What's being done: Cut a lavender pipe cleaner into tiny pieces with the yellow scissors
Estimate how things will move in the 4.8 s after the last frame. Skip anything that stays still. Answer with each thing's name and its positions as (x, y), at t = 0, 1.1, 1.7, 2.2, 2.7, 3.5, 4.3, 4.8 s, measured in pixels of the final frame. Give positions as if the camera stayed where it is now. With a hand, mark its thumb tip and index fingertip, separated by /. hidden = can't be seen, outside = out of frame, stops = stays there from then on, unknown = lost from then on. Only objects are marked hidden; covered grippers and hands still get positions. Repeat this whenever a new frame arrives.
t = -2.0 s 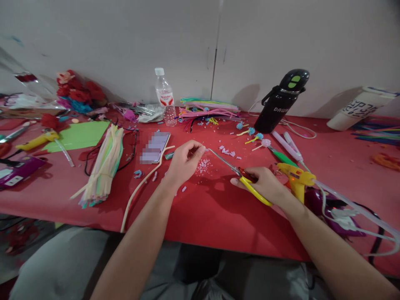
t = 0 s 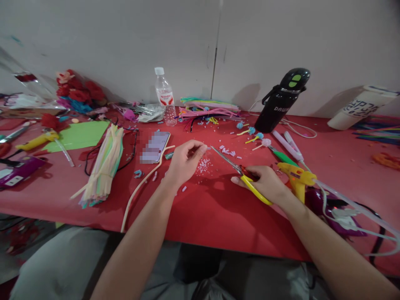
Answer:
left hand: (206, 147)/(206, 151) (206, 148)/(206, 150) (206, 147)/(205, 151) (207, 147)/(205, 155) (206, 147)/(204, 155) (205, 146)/(202, 157) (206, 147)/(202, 158) (205, 147)/(200, 159)

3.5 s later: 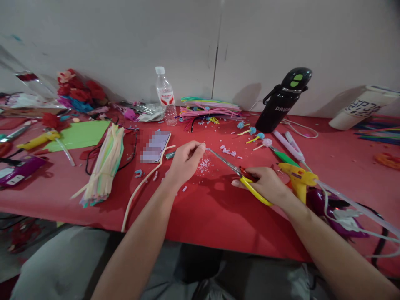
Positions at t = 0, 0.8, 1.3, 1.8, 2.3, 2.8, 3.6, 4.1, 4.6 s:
yellow-handled scissors: (241, 173) (241, 175) (241, 174) (241, 174) (245, 169) (250, 162) (254, 157) stops
short lavender pipe cleaner piece: (207, 148) (207, 150) (206, 149) (207, 150) (199, 156) hidden hidden hidden hidden
left hand: (205, 146)/(203, 157) (207, 147)/(203, 158) (205, 147)/(201, 159) (206, 147)/(201, 159) (199, 156)/(190, 165) (192, 158)/(180, 166) (225, 149)/(226, 149) stops
right hand: (235, 185)/(254, 184) (234, 185)/(255, 185) (234, 185)/(254, 185) (235, 185)/(253, 185) (237, 179)/(259, 179) (241, 171)/(263, 174) (246, 164)/(266, 169) stops

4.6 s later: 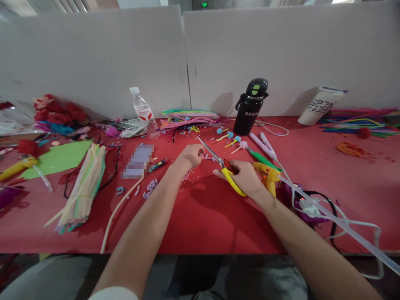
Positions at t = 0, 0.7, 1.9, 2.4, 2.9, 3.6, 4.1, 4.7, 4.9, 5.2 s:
yellow-handled scissors: (224, 165) (221, 171) (218, 176) stops
short lavender pipe cleaner piece: hidden (185, 165) (179, 158) (181, 159) stops
left hand: (202, 157)/(204, 156) (182, 163)/(178, 165) (177, 159)/(179, 161) (179, 160)/(181, 164) (179, 160)/(181, 165) (180, 160)/(182, 164) (177, 159)/(178, 168) (180, 160)/(179, 170) stops
right hand: (216, 173)/(236, 175) (213, 178)/(232, 179) (213, 185)/(228, 183) stops

